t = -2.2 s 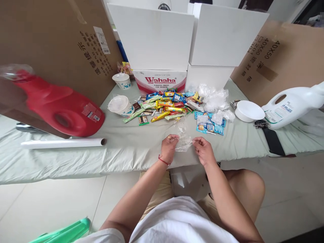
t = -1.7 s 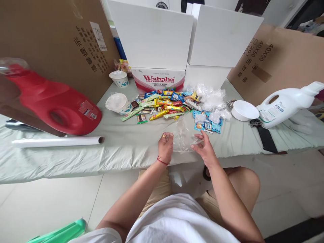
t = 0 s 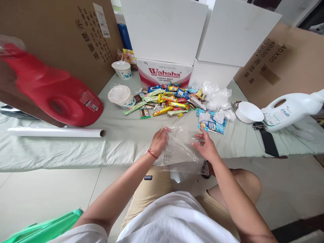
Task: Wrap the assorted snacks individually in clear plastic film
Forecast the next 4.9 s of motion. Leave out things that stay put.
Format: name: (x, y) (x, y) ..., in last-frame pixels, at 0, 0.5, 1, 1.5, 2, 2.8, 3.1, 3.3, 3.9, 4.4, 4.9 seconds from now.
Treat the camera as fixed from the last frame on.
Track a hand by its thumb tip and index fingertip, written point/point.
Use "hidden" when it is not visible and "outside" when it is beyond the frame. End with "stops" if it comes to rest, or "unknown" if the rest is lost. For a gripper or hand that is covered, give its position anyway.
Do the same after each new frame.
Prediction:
clear plastic film sheet: (180, 148) (176, 141) (173, 142) (171, 143) (177, 139) (182, 143) (182, 142) (182, 141) (178, 144) stops
red snack stick: hidden hidden hidden hidden hidden (176, 101) (176, 101) (183, 99) (172, 137) (174, 136) (173, 133)
yellow snack bar: (177, 105) (177, 105) (177, 105) (177, 105) (177, 105) (177, 105) (180, 102) (182, 101) (175, 134) (174, 132) (176, 130)
left hand: (167, 125)/(171, 132) (156, 123)/(159, 127) (152, 123)/(157, 124) (154, 124)/(160, 123) (155, 121)/(149, 112) (167, 140)/(168, 130) (168, 140)/(169, 131) (169, 138)/(169, 129) (162, 131)/(164, 122) (162, 131)/(165, 124) (165, 133)/(167, 128)
right hand: (193, 142)/(198, 130) (186, 124)/(188, 121) (181, 121)/(185, 115) (178, 125)/(180, 125) (196, 113)/(197, 111) (190, 117)/(186, 112) unknown

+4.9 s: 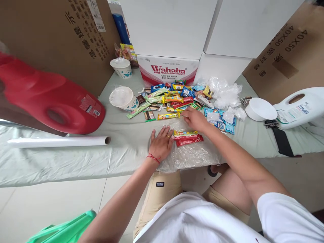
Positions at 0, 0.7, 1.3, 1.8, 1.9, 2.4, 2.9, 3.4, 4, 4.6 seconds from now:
red snack stick: (182, 103) (182, 103) (181, 105) (194, 109) (190, 121) (182, 138) (188, 139) stops
yellow snack bar: (185, 134) (185, 134) (185, 134) (185, 134) (185, 134) (185, 134) (186, 134) (187, 134) (183, 133) (173, 113)
yellow snack bar: (169, 115) (189, 107) (195, 111) (198, 114) stops
right hand: (182, 118)/(179, 116) (193, 111)/(193, 107) (188, 104)/(183, 97) (201, 115)/(202, 114) (199, 127)/(198, 125) (189, 136)/(187, 130) (187, 134)/(184, 132) (187, 134)/(184, 131) (190, 134)/(190, 134) (186, 113)/(184, 114)

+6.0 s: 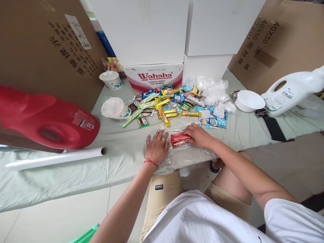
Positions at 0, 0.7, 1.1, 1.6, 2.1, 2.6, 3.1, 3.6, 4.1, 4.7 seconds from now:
clear plastic film sheet: (183, 146) (183, 145) (179, 144) (178, 145) (172, 146) (172, 147) (172, 147) (174, 148) (179, 145) (177, 149)
red snack stick: (180, 142) (186, 141) (186, 141) (180, 142) (180, 142) (180, 143) (181, 144) (184, 145) (211, 115) (172, 146)
red snack stick: (179, 137) (184, 134) (184, 134) (179, 137) (179, 138) (180, 139) (181, 140) (183, 141) (214, 111) (172, 142)
left hand: (167, 141)/(169, 133) (163, 139)/(165, 134) (156, 137)/(160, 138) (163, 147)/(161, 136) (158, 148)/(159, 135) (163, 154)/(159, 134) (162, 154)/(159, 134) (160, 158)/(160, 134) stops
right hand: (186, 140)/(184, 137) (199, 166)/(196, 152) (201, 135)/(197, 137) (185, 142)/(179, 134) (187, 142)/(184, 136) (189, 145)/(186, 139) (188, 146)/(186, 140) (188, 148)/(188, 143) (207, 123)/(208, 117) (177, 149)/(175, 139)

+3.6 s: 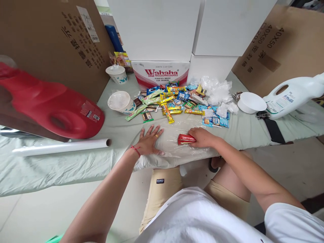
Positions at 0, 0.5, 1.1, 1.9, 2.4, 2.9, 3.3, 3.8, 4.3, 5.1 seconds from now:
clear plastic film sheet: (176, 144) (181, 141) (179, 145) (177, 145) (184, 146) (182, 138) (180, 136) (181, 135) (182, 137) (180, 141)
red snack stick: (186, 141) (216, 112) (175, 141) (177, 142) (187, 143) (187, 143) (187, 143) (192, 138) (190, 137) (185, 139)
red snack stick: (185, 138) (218, 109) (174, 137) (179, 136) (184, 136) (184, 136) (184, 136) (190, 134) (189, 135) (183, 136)
left hand: (162, 153)/(163, 130) (162, 154)/(162, 130) (164, 154)/(163, 130) (160, 149)/(159, 128) (162, 170)/(168, 160) (159, 140)/(159, 141) (154, 135)/(154, 131) (182, 141)/(185, 136) (182, 141)/(185, 137) (170, 134)/(163, 135)
right hand: (190, 145)/(190, 140) (210, 120)/(212, 114) (179, 145)/(177, 135) (183, 145)/(179, 133) (200, 168)/(194, 159) (201, 134)/(199, 135) (195, 130)/(194, 131) (191, 121)/(186, 118) (187, 128)/(185, 130) (184, 158)/(186, 158)

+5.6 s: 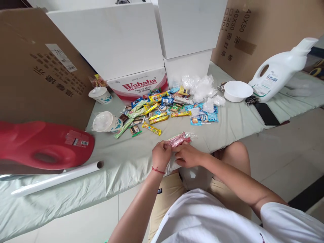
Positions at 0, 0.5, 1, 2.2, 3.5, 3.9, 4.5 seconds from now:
clear plastic film sheet: (176, 142) (180, 141) (173, 140) (193, 134) hidden (234, 90) (234, 90)
red snack stick: (178, 141) (181, 141) (173, 141) (193, 135) hidden (236, 91) (236, 91)
red snack stick: (177, 139) (180, 138) (174, 138) (192, 132) hidden (235, 90) (235, 90)
crumpled clear plastic film: hidden hidden hidden hidden hidden (223, 71) (230, 88)
left hand: (169, 146)/(171, 147) (174, 145)/(173, 144) (174, 149)/(175, 146) (191, 134)/(191, 128) unknown
right hand: (176, 162)/(180, 164) (188, 133)/(191, 138) (174, 147)/(172, 148) (196, 137)/(190, 131) (214, 86)/(223, 82) (221, 76)/(222, 70) (231, 91)/(227, 88)

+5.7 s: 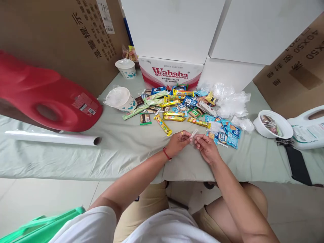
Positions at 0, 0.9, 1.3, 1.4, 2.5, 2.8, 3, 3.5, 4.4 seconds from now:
crumpled clear plastic film: (193, 136) (191, 138) (193, 137) (194, 138) (190, 132) (194, 132) (193, 134) (197, 135) (186, 134)
left hand: (196, 140)/(192, 138) (192, 135)/(190, 138) (190, 131)/(187, 137) (193, 136)/(189, 137) (188, 129)/(184, 133) (193, 137)/(189, 134) (193, 137)/(191, 138) (185, 131)/(181, 132) (180, 123)/(178, 131)
right hand: (196, 137)/(195, 138) (192, 141)/(191, 142) (195, 136)/(197, 141) (195, 137)/(196, 140) (190, 142)/(190, 139) (193, 139)/(193, 142) (190, 141)/(191, 142) (206, 131)/(207, 136) (200, 134)/(198, 137)

